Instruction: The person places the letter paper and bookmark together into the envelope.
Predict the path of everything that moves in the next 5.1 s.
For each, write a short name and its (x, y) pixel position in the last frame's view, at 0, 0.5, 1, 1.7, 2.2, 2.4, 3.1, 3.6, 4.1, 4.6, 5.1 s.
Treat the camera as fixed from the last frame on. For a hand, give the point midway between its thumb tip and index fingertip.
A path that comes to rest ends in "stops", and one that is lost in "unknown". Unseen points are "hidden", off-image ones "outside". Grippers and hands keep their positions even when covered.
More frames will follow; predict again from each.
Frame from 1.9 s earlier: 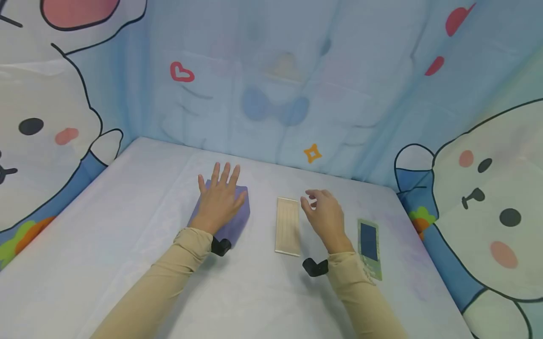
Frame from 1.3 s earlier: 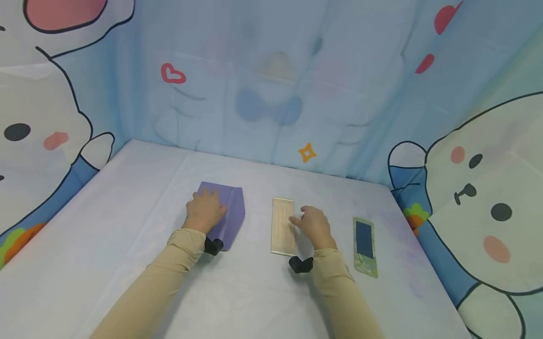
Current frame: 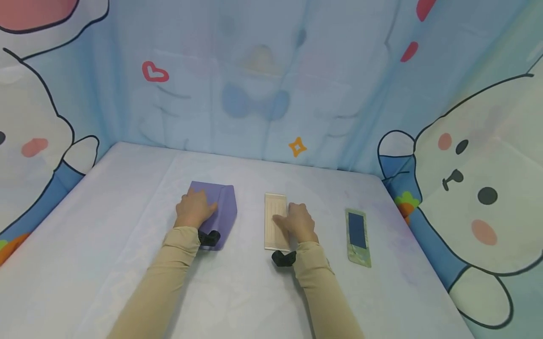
folded cream letter paper: (276, 222) (276, 222) (275, 222) (275, 219) (272, 211) (269, 205) (257, 201) (242, 208) (236, 214) (232, 216) (228, 218)
right hand: (296, 214) (295, 207) (293, 208) (297, 205) (296, 197) (297, 195) (284, 197) (272, 200) (266, 202) (259, 206) (253, 213)

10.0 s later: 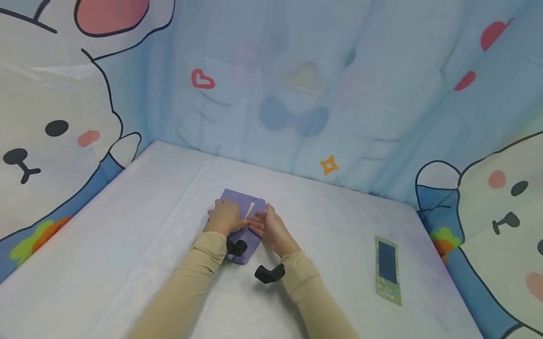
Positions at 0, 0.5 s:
right hand: (277, 207) (281, 196)

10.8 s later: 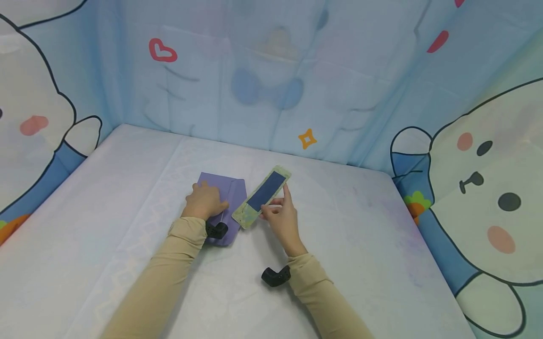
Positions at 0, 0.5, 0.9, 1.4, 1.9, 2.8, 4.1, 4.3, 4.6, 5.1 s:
green and dark blue bookmark: (262, 198) (250, 205) (244, 209) (241, 212) (240, 213) (236, 215) stops
right hand: (289, 193) (276, 200) (270, 204) (267, 205) (265, 205) (262, 212) (259, 215) stops

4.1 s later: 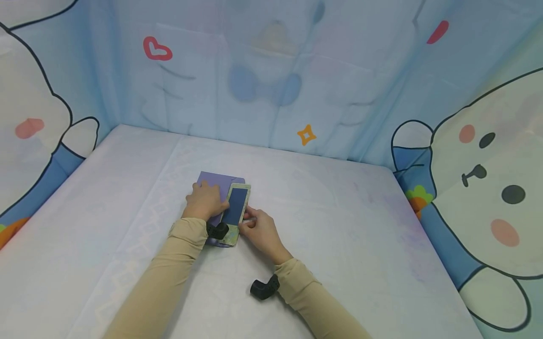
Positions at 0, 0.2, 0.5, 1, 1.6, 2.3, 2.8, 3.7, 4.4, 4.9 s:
right hand: (259, 213) (258, 213) (258, 213) (258, 213) (265, 194) (266, 189) (270, 183) (272, 176) (267, 176) (272, 177)

